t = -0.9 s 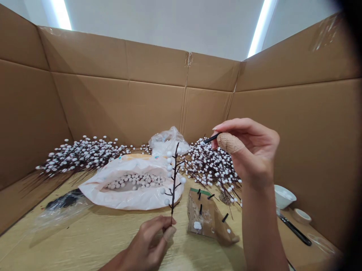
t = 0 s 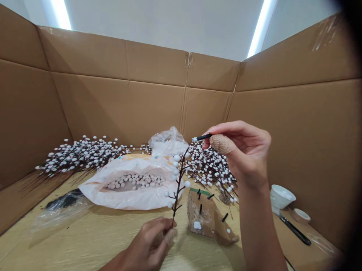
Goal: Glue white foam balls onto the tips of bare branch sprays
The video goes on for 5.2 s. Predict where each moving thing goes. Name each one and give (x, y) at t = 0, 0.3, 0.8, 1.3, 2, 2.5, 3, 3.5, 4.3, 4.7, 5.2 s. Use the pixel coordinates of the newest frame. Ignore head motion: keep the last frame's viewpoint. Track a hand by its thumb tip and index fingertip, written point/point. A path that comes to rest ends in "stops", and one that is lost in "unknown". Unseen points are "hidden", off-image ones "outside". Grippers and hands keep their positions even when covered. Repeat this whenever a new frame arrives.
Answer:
brown branch spray with white balls: (179, 185) (178, 183) (173, 174) (176, 169) (174, 164) (168, 164) (163, 165) (164, 165) (156, 166) (160, 121) (184, 80)
short black glue applicator stick: (203, 137) (209, 132) (219, 180) (247, 224) (242, 241) outside outside outside outside hidden hidden
cardboard scrap with black pegs and glue: (209, 217) (209, 217) (209, 217) (209, 217) (209, 217) (201, 252) (192, 236) (204, 219) (203, 216) stops
left hand: (171, 234)/(175, 233) (171, 232)/(175, 234) (172, 228)/(176, 226) (175, 226)/(177, 222) (175, 226)/(178, 222) (174, 226)/(176, 222) (171, 225)/(172, 222) (172, 223)/(173, 221) (167, 217)/(170, 221) (149, 191)/(146, 194) (136, 186)/(135, 180)
right hand: (212, 138)/(211, 133) (217, 135)/(218, 129) (216, 171)/(215, 171) (244, 214)/(240, 215) (241, 227)/(237, 230) (237, 237)/(230, 231) (207, 261)/(202, 257) (227, 241)/(226, 235) (156, 200)/(160, 206) (157, 153)/(160, 158) (175, 130)/(172, 130)

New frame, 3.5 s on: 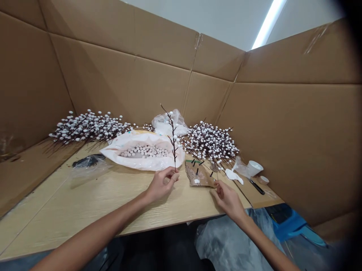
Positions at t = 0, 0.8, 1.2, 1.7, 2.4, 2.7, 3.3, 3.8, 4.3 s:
brown branch spray with white balls: (173, 137) (167, 137) (180, 99) (208, 69) (220, 60) (217, 56) (226, 42) (197, 60) (190, 67)
white foam ball: hidden hidden hidden hidden hidden (161, 136) (192, 103) (191, 105) (192, 107)
left hand: (179, 175)/(179, 175) (175, 172)/(176, 175) (161, 155)/(158, 157) (145, 155)/(143, 151) (152, 154)/(151, 151) (161, 137)/(161, 129) (190, 102)/(192, 99) (188, 105)/(191, 102) (190, 106)/(191, 104)
right hand: (213, 189)/(213, 187) (169, 158)/(171, 163) (175, 123)/(177, 128) (196, 106)/(193, 106) (205, 102)/(203, 105) (205, 103)/(202, 108) (214, 101)/(208, 103) (203, 107)/(200, 113) (201, 109)/(200, 115)

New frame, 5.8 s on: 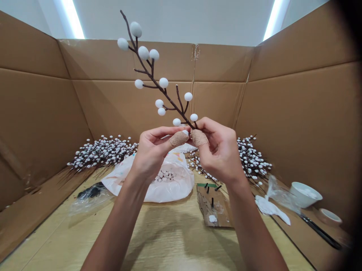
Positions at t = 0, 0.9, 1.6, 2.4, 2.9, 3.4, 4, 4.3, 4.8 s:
brown branch spray with white balls: (161, 89) (136, 103) (127, 107) (109, 105) (98, 102) (97, 104) (115, 116) (141, 125) (167, 126)
white foam ball: hidden hidden hidden hidden hidden hidden (155, 150) (178, 141) (190, 131)
left hand: (187, 134)/(185, 130) (150, 115)/(154, 109) (146, 115)/(134, 113) (127, 124)/(118, 110) (114, 124)/(104, 105) (117, 128)/(104, 109) (128, 130)/(121, 113) (151, 139)/(141, 120) (181, 145)/(165, 128)
right hand: (192, 134)/(190, 139) (167, 142)/(166, 149) (152, 151)/(153, 158) unknown

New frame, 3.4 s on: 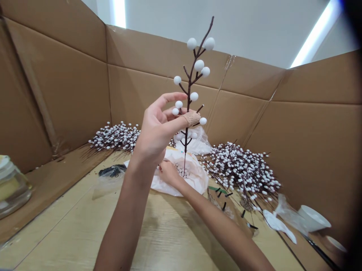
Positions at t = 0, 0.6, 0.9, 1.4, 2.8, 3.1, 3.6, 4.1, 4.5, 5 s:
brown branch spray with white balls: (189, 94) (199, 106) (218, 119) (240, 124) (234, 127) (231, 124) (227, 125) (225, 126) stops
white foam ball: hidden (200, 143) (236, 139) (257, 132) (248, 134) (243, 132) (238, 132) (235, 133) (232, 134) (231, 133)
left hand: (201, 117)/(188, 99) (211, 121)/(200, 105) (228, 132)/(214, 115) (254, 143)/(232, 125) (245, 143)/(225, 126) (242, 141)/(223, 123) (238, 139)/(219, 123) (235, 138)/(216, 123) (231, 137)/(214, 121) (234, 137)/(210, 122)
right hand: (152, 167)/(153, 163) (202, 148)/(199, 147) (232, 146)/(236, 137) (264, 127)/(257, 130) (253, 128)/(246, 132) (249, 127)/(243, 131) (242, 129)/(240, 131) (239, 131)/(238, 131) (237, 130)/(234, 132) (235, 130)/(232, 131)

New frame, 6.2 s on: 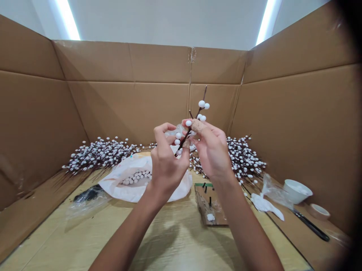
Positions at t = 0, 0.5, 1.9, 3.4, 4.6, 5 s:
brown branch spray with white balls: (189, 129) (195, 135) (196, 146) stops
left hand: (187, 143)/(178, 130) (154, 166)/(136, 140) unknown
right hand: (192, 122)/(186, 123) (197, 121)/(195, 123) (191, 130)/(191, 139) (193, 139)/(193, 149) (193, 140)/(188, 148) (192, 142)/(189, 151)

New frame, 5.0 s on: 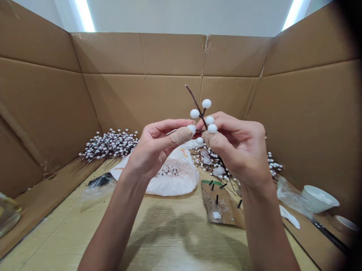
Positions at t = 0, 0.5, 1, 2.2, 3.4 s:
brown branch spray with white balls: (209, 137) (208, 137) (206, 137) (206, 135) (176, 144)
white foam ball: (192, 129) (193, 130) (190, 128) (192, 131) (162, 135)
left hand: (192, 132)/(192, 123) (194, 133)/(192, 125) (191, 132)/(190, 123) (195, 134)/(192, 127) (163, 112)/(175, 117)
right hand: (204, 134)/(200, 144) (204, 133)/(201, 144) (202, 134)/(202, 146) (200, 131)/(198, 143) (173, 143)/(174, 153)

